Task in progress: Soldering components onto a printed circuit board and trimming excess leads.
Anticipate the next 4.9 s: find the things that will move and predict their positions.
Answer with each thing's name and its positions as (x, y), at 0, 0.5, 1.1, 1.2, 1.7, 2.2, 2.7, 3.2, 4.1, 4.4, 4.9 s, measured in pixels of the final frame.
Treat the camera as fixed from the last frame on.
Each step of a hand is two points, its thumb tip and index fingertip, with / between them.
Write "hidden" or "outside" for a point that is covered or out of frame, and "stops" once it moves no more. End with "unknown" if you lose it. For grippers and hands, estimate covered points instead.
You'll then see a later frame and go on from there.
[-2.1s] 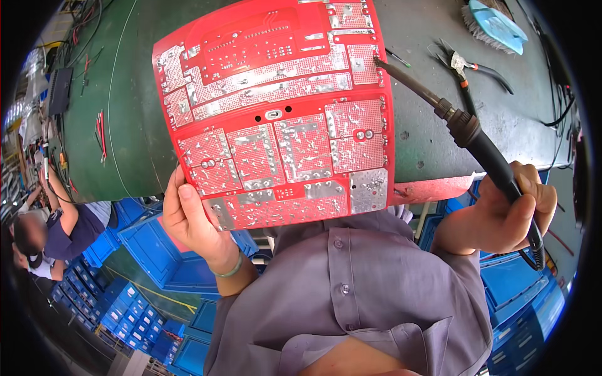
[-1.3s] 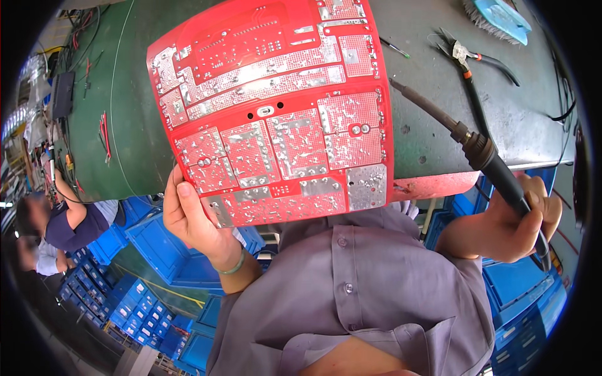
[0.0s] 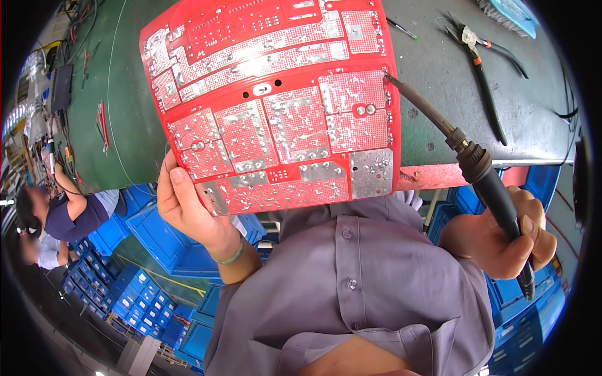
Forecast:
black soldering iron: (478, 166) (480, 165) (479, 169) (478, 170) (477, 173) (481, 184) (474, 184) (475, 185) (479, 185) (476, 187) (475, 189)
right hand: (523, 256)/(525, 226) (526, 257)/(524, 228) (526, 243)/(515, 245) (526, 246)/(515, 248) (523, 255)/(516, 249) (523, 266)/(520, 247) (520, 265)/(511, 253) (518, 268)/(511, 252) (520, 265)/(513, 255) (516, 269)/(511, 251) (516, 273)/(512, 253)

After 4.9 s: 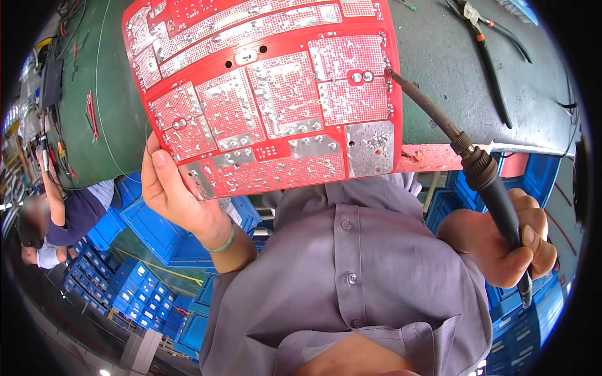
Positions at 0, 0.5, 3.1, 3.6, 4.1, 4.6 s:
black soldering iron: (482, 171) (484, 170) (469, 190) (490, 193) (477, 196) (474, 203)
right hand: (525, 264)/(521, 242) (524, 264)/(522, 240) (491, 294)/(509, 262) (517, 281)/(517, 261) (510, 287)/(517, 256) (504, 292)/(515, 261)

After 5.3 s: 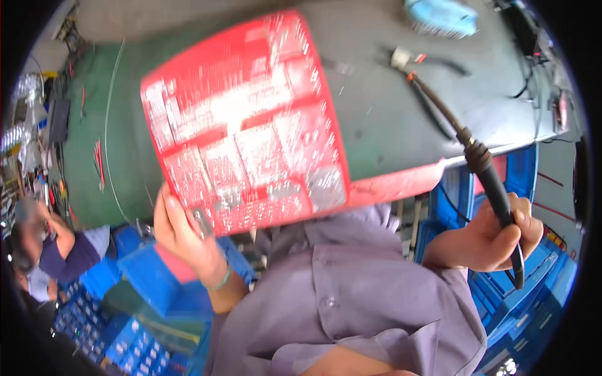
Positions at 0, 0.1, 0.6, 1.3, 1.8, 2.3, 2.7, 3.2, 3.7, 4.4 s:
red printed circuit board: (240, 129) (238, 131) (242, 125) (248, 123) (245, 123) (241, 131) (256, 159) (254, 170) (258, 168) (260, 169)
black soldering iron: (480, 160) (521, 116) outside hidden hidden hidden hidden hidden hidden hidden
light blue scrub brush: (441, 16) (441, 16) (441, 16) (436, 17) (309, 62) (443, 34) (471, 46) stops
black and orange cutting pliers: (414, 70) (414, 70) (414, 70) (414, 70) (414, 70) (414, 70) (414, 68) (390, 156) (379, 159) (371, 148)
thin silver solder wire: (109, 179) (106, 186) (102, 186) (110, 205) (113, 202) (115, 202) (122, 195) (122, 181) (119, 173) (118, 175)
left hand: (164, 196)/(174, 174) (166, 196)/(176, 173) (173, 194)/(178, 172) (191, 187)/(182, 159) (185, 185)/(165, 155) (186, 202)/(178, 168) (236, 240)/(196, 203) (247, 244)/(193, 204) stops
right hand: (521, 237)/(519, 215) (554, 183)/(550, 176) outside (441, 19)/outside (333, 85)/(309, 42) (436, 50)/(439, 17) (423, 99)/(428, 46) (410, 191)/(410, 140) (395, 194)/(400, 150) (393, 184)/(394, 135)

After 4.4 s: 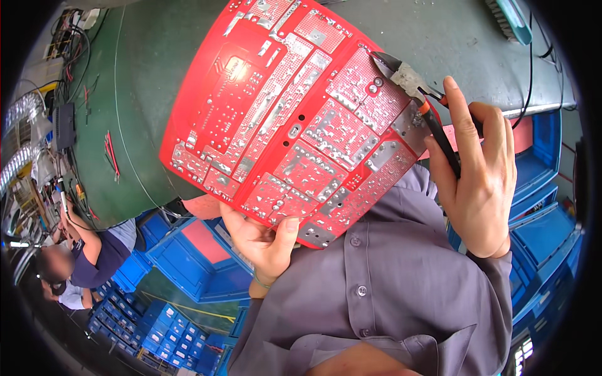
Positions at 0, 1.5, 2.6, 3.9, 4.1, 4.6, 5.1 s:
red printed circuit board: (295, 131) (301, 132) (306, 129) (292, 149) (292, 148) (290, 157) (332, 109)
black and orange cutting pliers: (425, 97) (390, 53) (366, 28) outside (443, 5) stops
thin silver solder wire: (129, 162) (129, 175) (129, 183) (195, 242) stops
left hand: (293, 220)/(225, 177) (297, 218)/(228, 177) (300, 216)/(228, 174) (278, 215)/(268, 197) (278, 212)/(269, 196) (268, 211)/(266, 201) (258, 211)/(254, 199)
right hand: (446, 139)/(448, 83) (422, 103)/(416, 33) (402, 70)/(391, 7) (458, 20)/outside (457, 38)/(444, 10) (450, 37)/(438, 12) (432, 53)/(422, 32)

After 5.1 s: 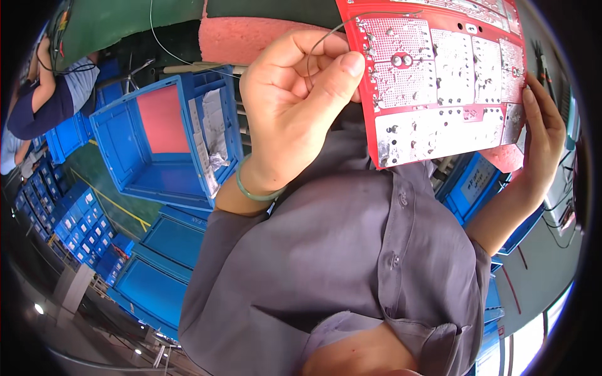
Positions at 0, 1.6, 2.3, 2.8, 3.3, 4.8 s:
red printed circuit board: (461, 49) (455, 44) (420, 4) (388, 2) (400, 7) (405, 9)
thin silver solder wire: (195, 64) (206, 77) (104, 6) hidden hidden outside
left hand: (354, 64)/(351, 50) (369, 154)/(379, 133) unknown

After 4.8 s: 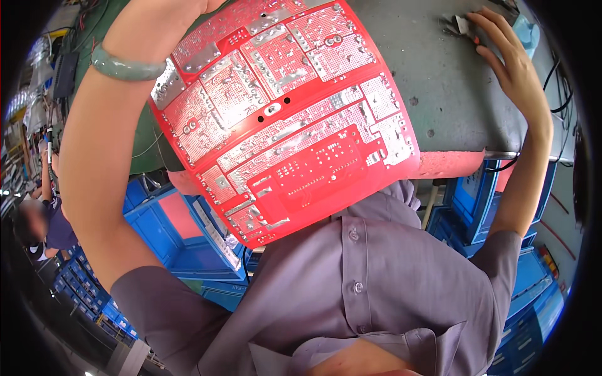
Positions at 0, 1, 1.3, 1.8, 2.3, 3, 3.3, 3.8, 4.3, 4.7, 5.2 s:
red printed circuit board: (275, 111) (283, 126) (285, 124) (284, 127) (286, 124) (270, 133) (271, 135) (273, 137) (287, 132) (264, 139) (275, 141)
black and orange cutting pliers: (474, 35) (419, 91) (396, 72) (393, 73) (395, 72) (379, 78) (358, 78) (354, 89) (393, 49) (347, 79) (379, 92)
thin silver solder wire: (146, 150) (98, 80) (99, 75) (101, 70) (101, 71) (88, 108) (88, 109) (92, 104) (95, 97) (92, 106) (96, 98)
left hand: outside/(293, 6) outside/(244, 20) outside/(242, 14) outside/(239, 18) outside/(250, 18) (201, 13)/(238, 2) (199, 10)/outside outside/(221, 26) outside/(231, 26) outside/(221, 30) outside/(244, 16)
right hand: (487, 45)/(474, 14) (442, 132)/(427, 63) (419, 117)/(410, 51) (414, 121)/(404, 57) (418, 115)/(401, 52) (421, 119)/(383, 46) (393, 117)/(359, 48) (393, 132)/(354, 62) (402, 121)/(361, 49) (395, 119)/(350, 52) (426, 123)/(387, 48)

